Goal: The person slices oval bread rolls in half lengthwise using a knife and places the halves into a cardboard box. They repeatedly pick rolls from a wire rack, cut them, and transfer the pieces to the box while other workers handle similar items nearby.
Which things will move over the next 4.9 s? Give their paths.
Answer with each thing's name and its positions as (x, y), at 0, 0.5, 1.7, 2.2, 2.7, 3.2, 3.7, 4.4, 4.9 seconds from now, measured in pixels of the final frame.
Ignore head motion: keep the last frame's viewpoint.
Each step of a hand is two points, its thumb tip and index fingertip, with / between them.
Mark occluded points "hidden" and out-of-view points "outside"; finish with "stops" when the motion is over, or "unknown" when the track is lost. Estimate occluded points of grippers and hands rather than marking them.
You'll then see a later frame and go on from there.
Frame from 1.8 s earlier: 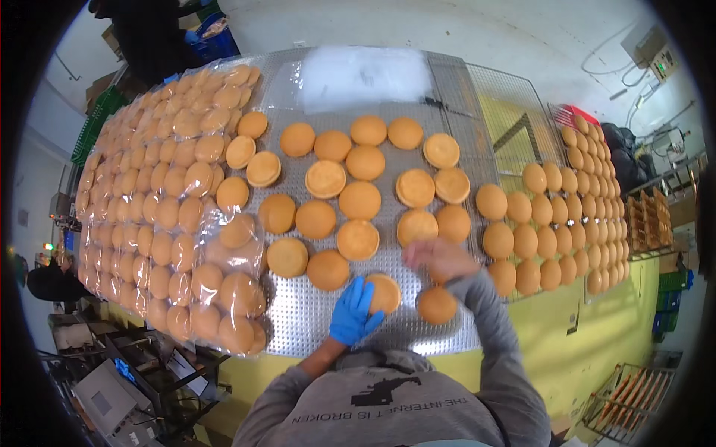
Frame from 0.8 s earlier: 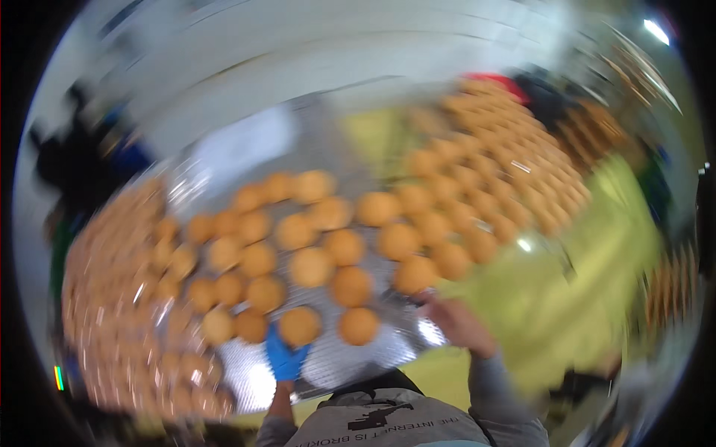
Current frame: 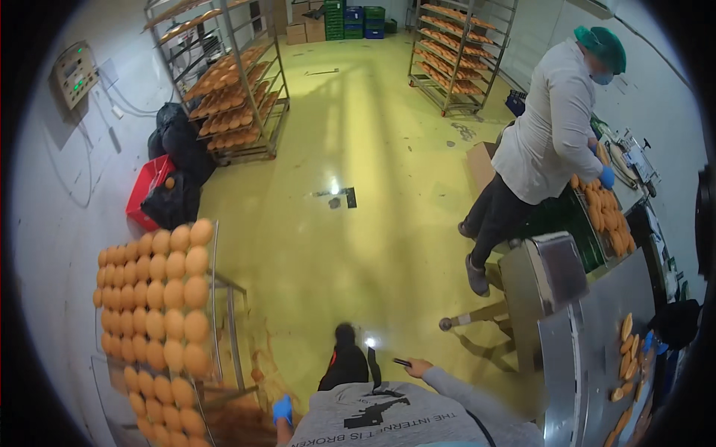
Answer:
knife with dark handle: (403, 362) hidden hidden (505, 101) hidden hidden hidden (586, 198) (586, 203)
left hand: (292, 396)/(289, 399) (417, 220)/(408, 226) (474, 96)/(474, 102) (496, 109)/(494, 110) (537, 121)/(536, 122) (563, 154)/(563, 157) (597, 214)/(596, 217) (636, 253)/(634, 256) (651, 259)/(651, 263)
right hand: (404, 369)/(407, 365) (396, 231)/(394, 226) (465, 97)/(465, 97) (500, 100)/(502, 99) (544, 116)/(540, 118) (562, 150)/(559, 150) (570, 184)/(566, 185) (587, 196)/(590, 203) (589, 205)/(588, 206)

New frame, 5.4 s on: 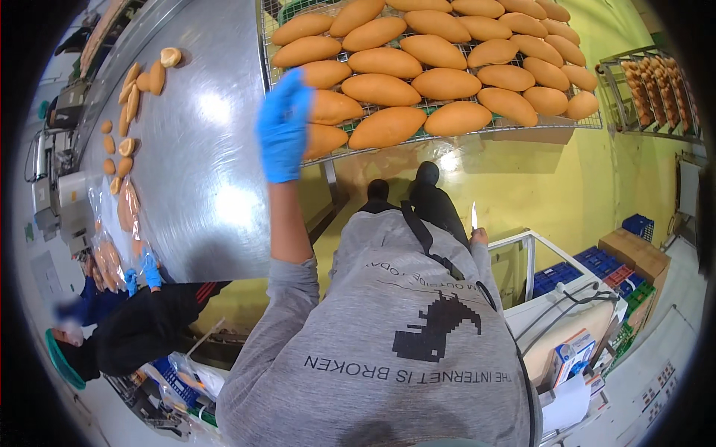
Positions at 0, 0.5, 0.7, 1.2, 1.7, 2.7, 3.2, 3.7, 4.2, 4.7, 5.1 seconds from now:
knife with dark handle: (474, 220) (553, 180) (557, 154) (563, 153) (566, 152) (576, 92) (531, 107) (513, 104) (529, 97) (512, 81) (484, 99)
oval bread roll: (387, 126) (401, 131) (453, 126) (520, 143) (125, 163) stops
oval bread roll: (459, 118) (459, 118) (459, 118) (459, 118) (459, 118) (401, 124) (423, 106) (386, 100) (361, 95) (339, 76) (328, 84)
left hand: (309, 93)/(300, 75) (411, 109)/(403, 86) (413, 72)/(469, 71) (508, 92)/(525, 98) (466, 128)/(466, 93) (381, 96)/(402, 90) (391, 68)/(455, 89) (382, 76)/(442, 83) (374, 79)/(431, 77) (383, 84)/(414, 64) (365, 87)/(379, 62)
right hand: (474, 226)/(471, 230) (550, 183)/(539, 187) (517, 157)/(535, 157) (548, 107)/(558, 110) (559, 142)/(562, 151) (552, 74)/(564, 85) (507, 88)/(533, 91) (482, 91)/(519, 89) (477, 81)/(510, 86) (471, 73)/(501, 82) (447, 85)/(472, 87)

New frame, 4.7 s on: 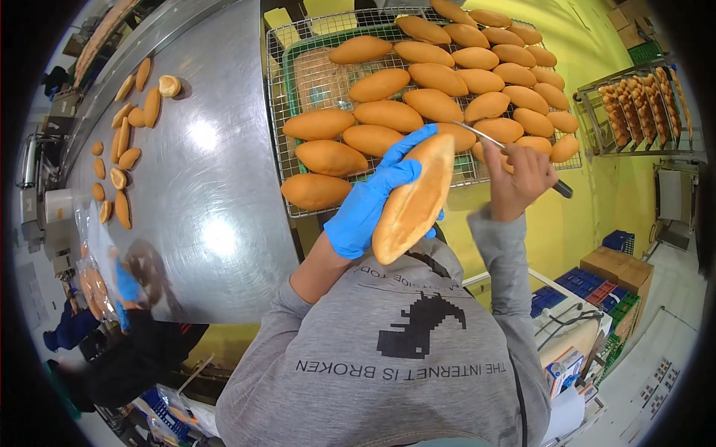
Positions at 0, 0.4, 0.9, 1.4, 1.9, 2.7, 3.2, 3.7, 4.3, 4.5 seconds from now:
knife with dark handle: (511, 153) (486, 169) (511, 181) (479, 214) (504, 193) (539, 191) (500, 213) (540, 183) (545, 198) (529, 195)
oval bread roll: (415, 199) (395, 195) (140, 156) (140, 156) (140, 156) (140, 156) hidden hidden hidden hidden
oval bread roll: (374, 140) (374, 140) (392, 151) (441, 152) (454, 166) (144, 117) stops
oval bread roll: (450, 137) (450, 137) (450, 137) (450, 137) (450, 137) (450, 137) (458, 158) (456, 168) (165, 144) (165, 144)
oval bread roll: (388, 115) (388, 115) (388, 115) (388, 115) (388, 115) (388, 115) (388, 115) (388, 115) (395, 118) (418, 111)
left hand: (416, 172)/(433, 143) (390, 165)/(396, 134) (392, 162)/(403, 135) (413, 115)/(452, 125) (433, 130)/(455, 138) (451, 143)/(452, 108) (461, 123)/(483, 134) (466, 135)/(479, 124) (402, 136)/(402, 101) (433, 124)/(418, 99)
right hand: (477, 146)/(502, 154) (455, 156)/(475, 157) (500, 168)/(505, 178) (429, 215)/(453, 213) (487, 167)/(506, 167) (527, 172)/(534, 186) (453, 207)/(476, 208) (528, 146)/(540, 158) (538, 181)/(541, 193) (516, 183)/(522, 193)

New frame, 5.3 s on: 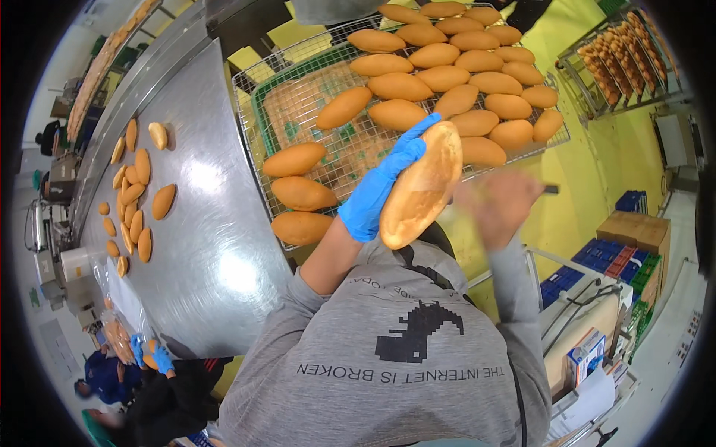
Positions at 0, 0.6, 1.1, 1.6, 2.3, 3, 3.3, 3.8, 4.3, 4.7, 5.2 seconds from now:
knife with dark handle: (492, 192) (522, 174) (522, 193) (480, 192) (430, 203) (444, 216) (460, 220) (468, 222) (436, 200) (426, 191) (447, 165)
oval bread roll: (422, 186) (145, 176) stops
left hand: (422, 143)/(439, 123) (306, 168)/(302, 140) (281, 164)/(285, 141) (321, 138)/(321, 144) (441, 188)/(456, 189) (460, 215)/(476, 213) (465, 209)/(480, 211) (483, 189)/(488, 203) (453, 175)/(466, 181) (420, 148)/(436, 157) (438, 112)/(451, 121)
right hand: (477, 159)/(494, 161) (513, 160)/(520, 171) (507, 179)/(513, 190) (461, 186)/(473, 193) (502, 218)/(528, 213) (586, 216)/(585, 207) (499, 219)/(518, 191) (503, 206)/(496, 201) (590, 164)/(597, 169) (594, 214)/(574, 153) (448, 184)/(443, 172)

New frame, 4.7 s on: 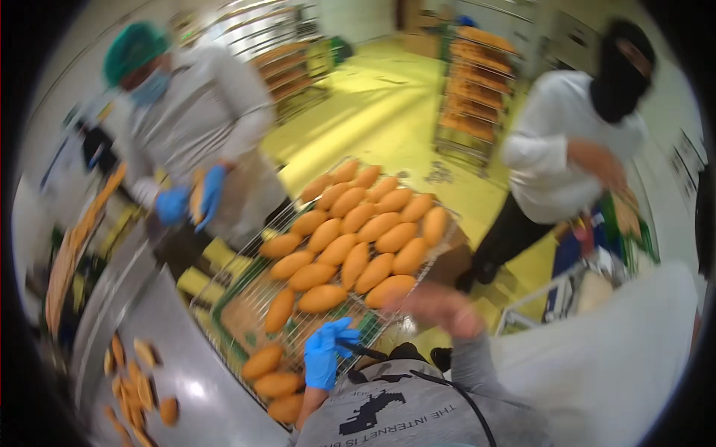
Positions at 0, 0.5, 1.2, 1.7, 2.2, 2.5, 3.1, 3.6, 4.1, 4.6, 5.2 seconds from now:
knife with dark handle: (352, 346) (359, 321) (357, 295) (325, 285) (311, 297) (295, 268) (325, 310) (330, 349) (320, 341) (345, 318) (334, 314)
oval bread roll: (262, 361) (262, 361) (262, 361) (270, 355) (258, 339) (268, 349) (321, 407) (304, 408) (243, 435) (225, 427) (286, 348)
left hand: (331, 322)/(349, 320) (327, 295)/(345, 290) (335, 296)/(342, 287) (279, 361)/(263, 339) (225, 331)/(245, 302) (244, 331)/(259, 309) (284, 336)/(314, 326) (289, 374)/(297, 364) (233, 391)/(244, 386) (236, 421)/(216, 418) (264, 347)/(278, 330)
right hand: (463, 287)/(429, 258) (367, 332)/(363, 325) (369, 295)/(368, 296) (328, 284)/(329, 289) (302, 314)/(309, 306) (295, 295)/(302, 284) (317, 323)/(324, 315) (323, 358)/(330, 353) (315, 350)/(320, 343) (336, 327)/(343, 324) (330, 321)/(328, 318)

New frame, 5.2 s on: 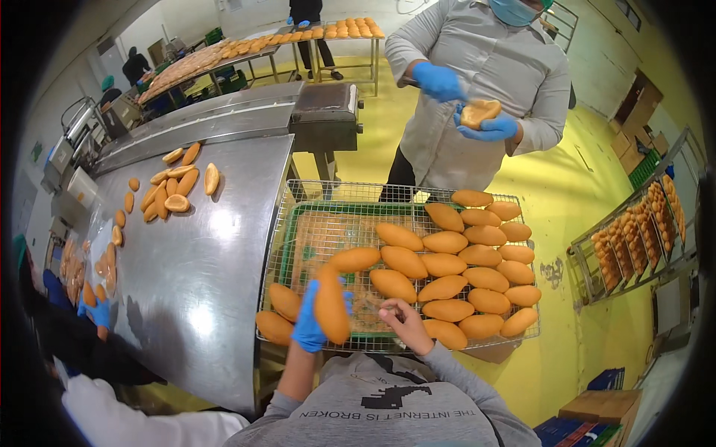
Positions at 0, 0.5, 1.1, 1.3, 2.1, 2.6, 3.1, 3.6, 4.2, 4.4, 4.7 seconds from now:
knife with dark handle: (390, 312) (461, 330) (502, 317) (509, 321) (549, 310) (578, 287) (568, 277) (567, 283) (559, 278) (558, 303) (524, 328)
oval bread roll: (330, 304) (451, 335) (474, 341) (486, 336) (549, 300) (551, 298) (550, 297) (545, 301) (537, 305) (522, 310) (499, 317)
left hand: (313, 282)/(337, 280) (429, 321)/(439, 315) (444, 319)/(462, 304) (452, 310)/(472, 295) (533, 271)/(535, 260) (546, 271)/(545, 266) (552, 285)/(539, 257) (549, 295)/(537, 264) (522, 272)/(528, 267) (501, 273)/(512, 265) (477, 277)/(489, 265)
right hand: (382, 314)/(382, 308) (455, 340)/(450, 324) (496, 323)/(499, 322) (502, 326)/(507, 322) (542, 298)/(551, 297) (555, 282)/(567, 281) (547, 274)/(557, 274) (547, 279)/(556, 280) (549, 279)/(557, 280) (537, 312)/(547, 306) (509, 344)/(521, 327)

